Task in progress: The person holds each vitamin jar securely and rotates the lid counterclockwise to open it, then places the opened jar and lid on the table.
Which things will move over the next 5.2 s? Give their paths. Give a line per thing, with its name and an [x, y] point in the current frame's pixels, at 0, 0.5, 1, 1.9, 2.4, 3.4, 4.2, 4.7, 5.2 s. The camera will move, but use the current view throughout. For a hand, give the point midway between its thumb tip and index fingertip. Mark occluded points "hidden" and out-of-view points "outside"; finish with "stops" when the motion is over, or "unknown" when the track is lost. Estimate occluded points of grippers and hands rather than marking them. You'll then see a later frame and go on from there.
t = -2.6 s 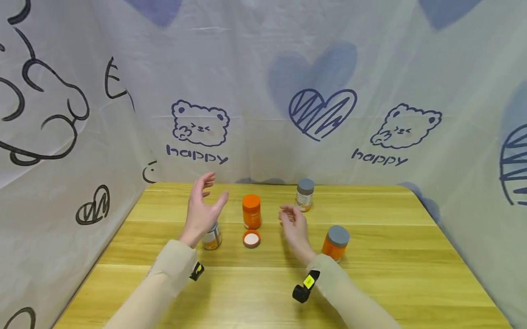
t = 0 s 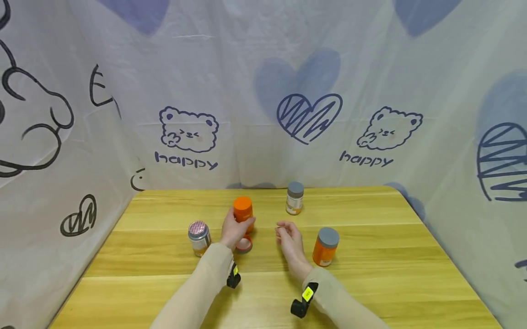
orange vitamin jar: [245, 218] [247, 208] [249, 218] [254, 262] [253, 265] [253, 267] [251, 269] stops
orange jar lid: [242, 204] [245, 193] [255, 201] [265, 253] [264, 255] stops
left hand: [247, 210] [250, 201] [256, 213] [259, 258] [259, 261] [259, 262] [257, 264] stops
right hand: [275, 223] [276, 220] [277, 215] [264, 231] [259, 243] [259, 248] [258, 250] stops

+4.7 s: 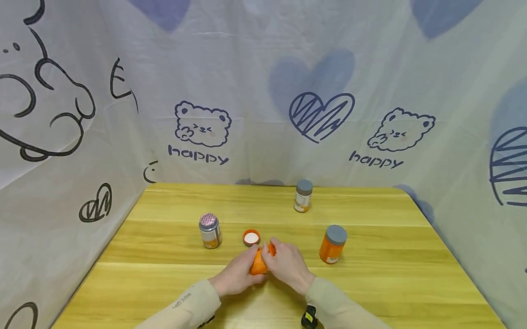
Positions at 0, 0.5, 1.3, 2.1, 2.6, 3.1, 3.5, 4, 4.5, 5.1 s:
right hand: [266, 246] [265, 247] [264, 247] [261, 236] [268, 238] [265, 248] [263, 244] [260, 248] stops

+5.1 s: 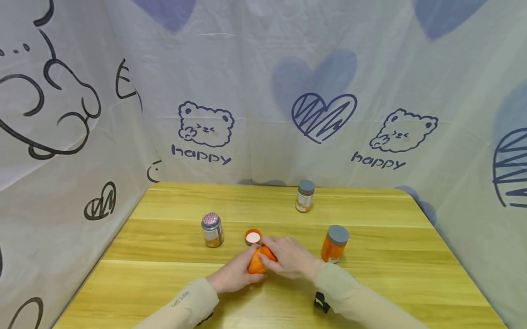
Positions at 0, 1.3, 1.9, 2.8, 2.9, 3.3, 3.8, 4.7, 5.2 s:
orange vitamin jar: [257, 263] [267, 259] [266, 260] [263, 258] stops
orange jar lid: [268, 253] [278, 247] [277, 246] stops
right hand: [258, 247] [271, 243] [269, 245] [265, 247] [264, 248] [265, 249] [262, 244] [265, 239] [265, 244]

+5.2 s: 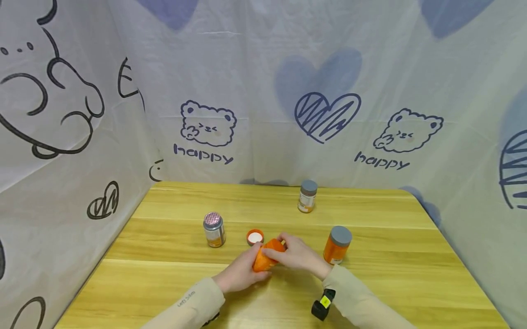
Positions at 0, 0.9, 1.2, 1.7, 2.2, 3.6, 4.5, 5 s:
right hand: [267, 244] [266, 245] [266, 245] [266, 249] [266, 250] [272, 248] [271, 231] [268, 239]

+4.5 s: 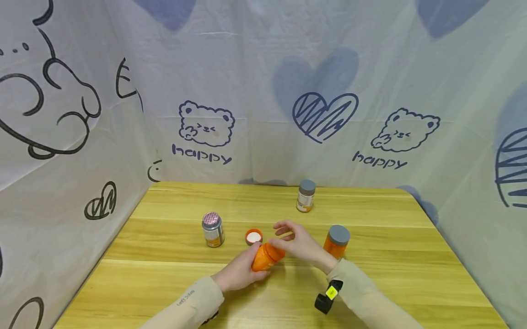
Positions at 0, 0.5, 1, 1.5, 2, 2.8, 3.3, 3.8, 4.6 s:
right hand: [270, 231] [267, 238] [266, 242] [266, 244] [267, 245] [267, 250] [267, 251] [267, 248] [263, 245]

